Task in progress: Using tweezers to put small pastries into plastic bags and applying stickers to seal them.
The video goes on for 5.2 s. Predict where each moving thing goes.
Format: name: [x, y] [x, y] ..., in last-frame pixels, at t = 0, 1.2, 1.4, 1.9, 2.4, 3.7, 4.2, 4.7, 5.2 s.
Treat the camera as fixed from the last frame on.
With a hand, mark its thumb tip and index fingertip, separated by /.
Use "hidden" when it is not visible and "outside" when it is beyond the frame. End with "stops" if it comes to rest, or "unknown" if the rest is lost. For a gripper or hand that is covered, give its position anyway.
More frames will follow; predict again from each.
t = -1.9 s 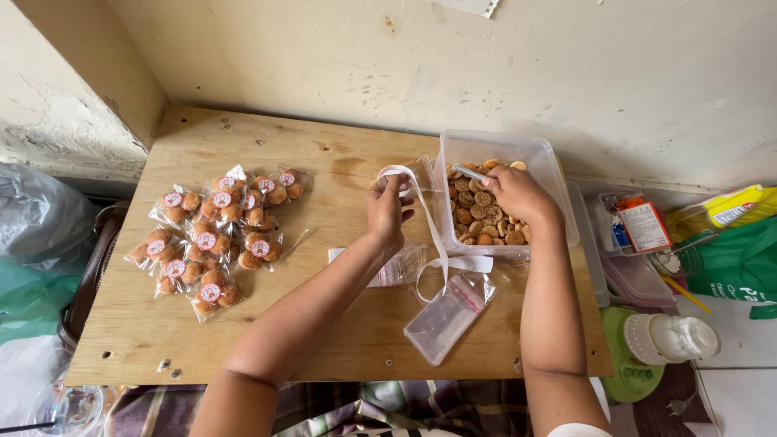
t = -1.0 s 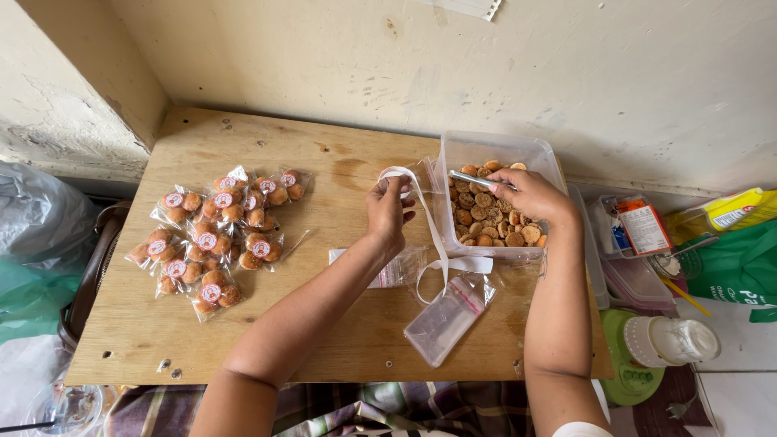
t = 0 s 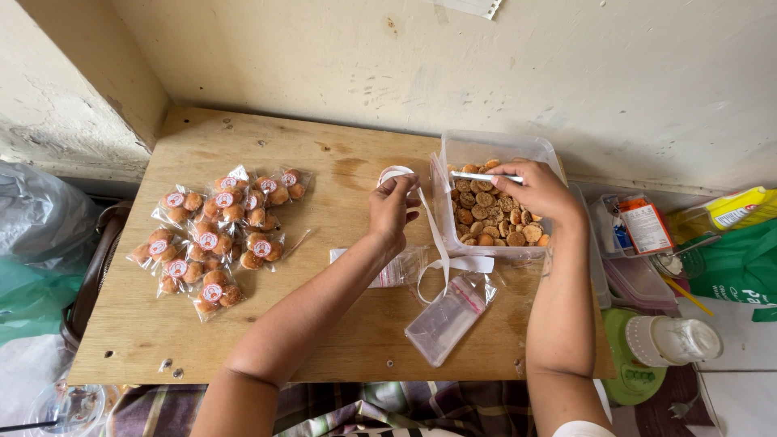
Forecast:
metal tweezers: [488, 177] [518, 179] [515, 182] [515, 192] [516, 195] [475, 208] [476, 191] [478, 184] [488, 187]
small clear plastic bag: [419, 181] [429, 181] [430, 181] [437, 193] [446, 195] [439, 200] [435, 182] [419, 176] [403, 169]
small round pastry: hidden [467, 169] [465, 175] [463, 190] [464, 193] [432, 218] [416, 205] [402, 193] [389, 182]
left hand: [418, 178]/[414, 184] [428, 179]/[429, 186] [433, 181]/[437, 184] [435, 189]/[437, 193] [442, 198]/[453, 185] [451, 194]/[456, 199] [434, 173]/[452, 173] [419, 165]/[427, 170] [388, 157]/[394, 164]
right hand: [495, 182]/[491, 178] [527, 192]/[520, 173] [526, 194]/[518, 178] [527, 200]/[510, 188] [529, 204]/[512, 189] [491, 214]/[475, 203] [491, 200]/[478, 183] [495, 190]/[485, 180] [506, 190]/[501, 187]

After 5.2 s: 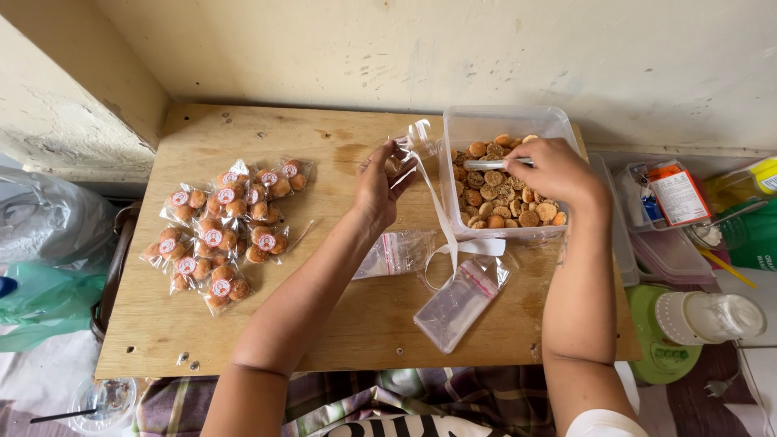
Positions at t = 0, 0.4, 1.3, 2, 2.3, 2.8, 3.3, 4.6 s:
metal tweezers: [495, 165] [485, 172] [486, 167] [511, 148] [489, 156] [473, 148] [490, 150] [511, 129]
small clear plastic bag: [406, 152] [403, 152] [405, 156] [420, 168] [420, 167] [422, 163] [419, 156] [400, 141]
small round pastry: [392, 166] [389, 166] [392, 165] [407, 175] [407, 173] [407, 169] [405, 164] hidden
small round pastry: hidden hidden hidden [464, 149] [446, 160] [429, 155] [421, 148] [392, 136]
left hand: [389, 140]/[397, 147] [388, 140]/[392, 148] [390, 142]/[404, 135] [403, 150]/[426, 150] [404, 149]/[428, 150] [403, 144]/[423, 149] [399, 138]/[420, 145] [397, 139]/[405, 137]
right hand: [514, 167]/[509, 165] [494, 174]/[490, 178] [500, 166]/[492, 167] [531, 167]/[513, 139] [521, 160]/[494, 145] [495, 154]/[476, 143] [511, 156]/[499, 146] [532, 145]/[528, 122]

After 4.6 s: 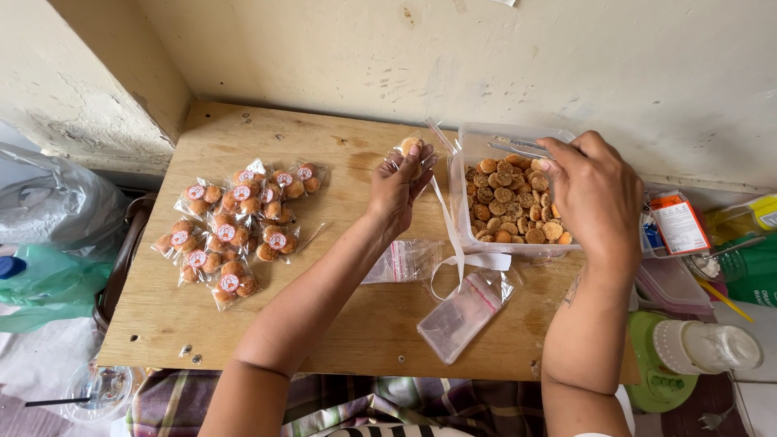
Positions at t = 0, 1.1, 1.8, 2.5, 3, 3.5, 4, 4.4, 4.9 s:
metal tweezers: [529, 148] [490, 176] [496, 174] [560, 160] [547, 182] [532, 191] [530, 192] [555, 160] [498, 204]
small clear plastic bag: [418, 153] [414, 149] [416, 153] [440, 163] [461, 177] [464, 181] [461, 180] [444, 164] [441, 157]
small round pastry: [410, 147] [406, 145] [408, 148] [436, 154] [456, 166] [457, 174] [452, 174] [431, 159] [426, 156]
small round pastry: hidden hidden hidden [503, 142] [486, 175] [478, 186] [472, 182] [453, 164] [453, 158]
left hand: [415, 150]/[422, 149] [411, 145]/[414, 146] [413, 148]/[413, 146] [439, 164]/[448, 156] [457, 181]/[465, 179] [461, 189]/[469, 186] [461, 188]/[473, 171] [443, 172]/[446, 160] [448, 165]/[442, 144]
right hand: [549, 165]/[546, 143] [503, 175]/[510, 183] [507, 178]/[509, 176] [577, 173]/[575, 153] [563, 195]/[559, 177] [550, 199]/[544, 181] [544, 201]/[536, 184] [564, 170]/[576, 154] [501, 206]/[520, 223]

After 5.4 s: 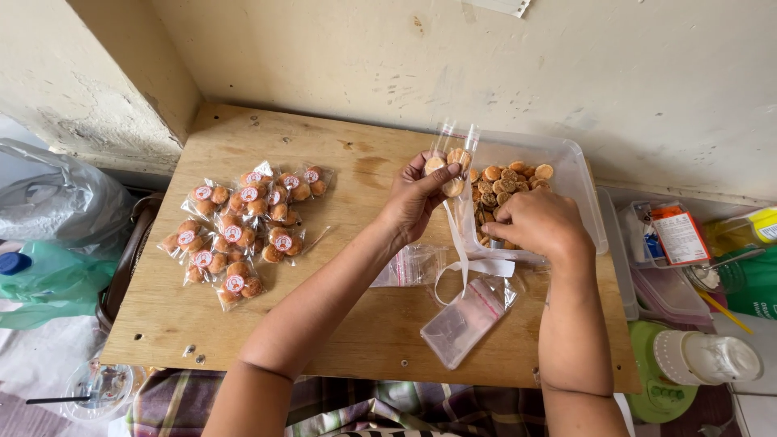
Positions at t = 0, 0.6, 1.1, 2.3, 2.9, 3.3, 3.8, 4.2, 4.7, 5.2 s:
small clear plastic bag: [450, 165] [466, 182] [473, 186] [488, 187] [496, 190] [489, 195] [490, 197] [488, 194] [421, 132] [409, 121]
small round pastry: [453, 186] [471, 197] [477, 203] [495, 207] hidden hidden hidden hidden [419, 153] [415, 140]
small round pastry: [435, 166] [451, 183] [457, 189] [472, 195] hidden hidden hidden [479, 207] [404, 147] [396, 133]
small round pastry: [459, 158] [472, 180] [479, 182] [495, 183] hidden hidden hidden hidden [425, 130] [416, 115]
left hand: [457, 168]/[446, 158] [479, 190]/[472, 165] [492, 196]/[481, 168] [471, 167]/[477, 166] [486, 184]/[489, 173] [475, 196]/[484, 185] [481, 193]/[483, 181] [481, 184]/[487, 182] [405, 120]/[412, 119] [390, 104]/[399, 99]
right hand: [491, 222]/[510, 242] [486, 197]/[491, 165] [492, 187]/[497, 182] [514, 174]/[517, 176] [489, 174]/[494, 170] [490, 176]/[491, 183] [498, 171]/[498, 173] [510, 161]/[508, 162] [526, 150]/[523, 149] [477, 177]/[475, 174]

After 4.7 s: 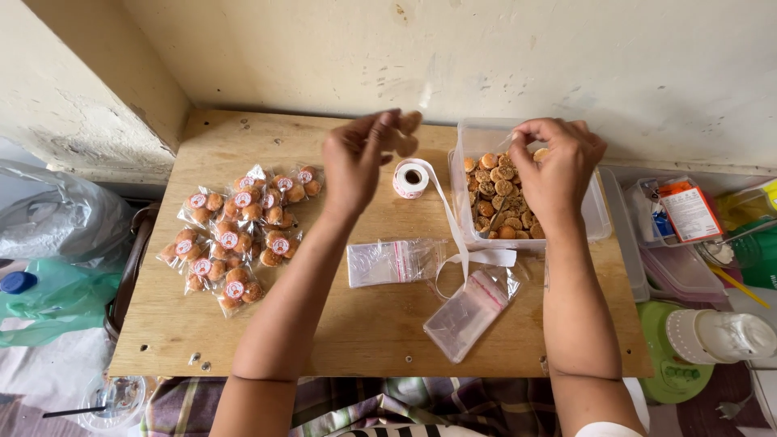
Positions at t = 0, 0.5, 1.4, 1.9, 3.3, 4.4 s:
small clear plastic bag: [407, 124] [391, 113] [461, 167] [462, 172] [448, 182] [446, 197]
small round pastry: [406, 146] [399, 133] [462, 180] [466, 185] [458, 189] [459, 204]
small round pastry: [390, 140] [379, 127] [442, 171] [447, 178] [435, 186] [432, 199]
small round pastry: [410, 121] [398, 106] [469, 159] [472, 163] [453, 169] [450, 182]
left hand: [388, 112]/[397, 111] [369, 96]/[380, 90] [444, 144]/[453, 140] [451, 163]/[450, 152] [434, 167]/[434, 161] [426, 180]/[433, 168]
right hand: [518, 135]/[514, 134] [471, 166]/[468, 163] [468, 197]/[473, 131] [474, 173]/[471, 159] [465, 166]/[458, 154] [467, 178]/[462, 168]

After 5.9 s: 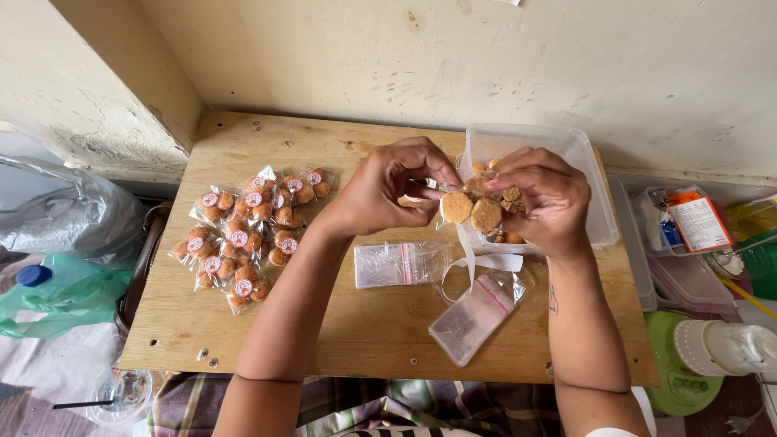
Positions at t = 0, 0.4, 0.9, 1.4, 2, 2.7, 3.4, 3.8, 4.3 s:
small clear plastic bag: [471, 206] [475, 191] [474, 186] [426, 200] [411, 214] [401, 251] [409, 266] stops
small round pastry: [486, 215] [489, 195] hidden hidden [410, 226] [396, 263] [403, 275] stops
small round pastry: [455, 206] [460, 186] hidden hidden [398, 209] [394, 247] [402, 257] stops
small round pastry: [477, 187] [476, 185] [474, 182] [432, 193] [421, 206] [410, 252] [419, 265] stops
white sticker roll with trailing strip: hidden [419, 185] [419, 185] [419, 185] [419, 185] [419, 185] [413, 187] [403, 190] [378, 191]
left hand: [437, 204]/[451, 180] [466, 199]/[455, 178] [472, 195]/[459, 167] [419, 201]/[421, 203] [413, 215]/[409, 211] [401, 263]/[406, 233] [409, 215]/[405, 194] [412, 215]/[396, 188] [397, 209]/[373, 193]
right hand: [484, 211]/[495, 187] [470, 201]/[485, 185] [448, 211]/[460, 179] [423, 204]/[428, 187] [414, 210]/[410, 208] [433, 217]/[432, 177] [430, 216]/[427, 183] [436, 208]/[429, 177] [421, 211]/[421, 211]

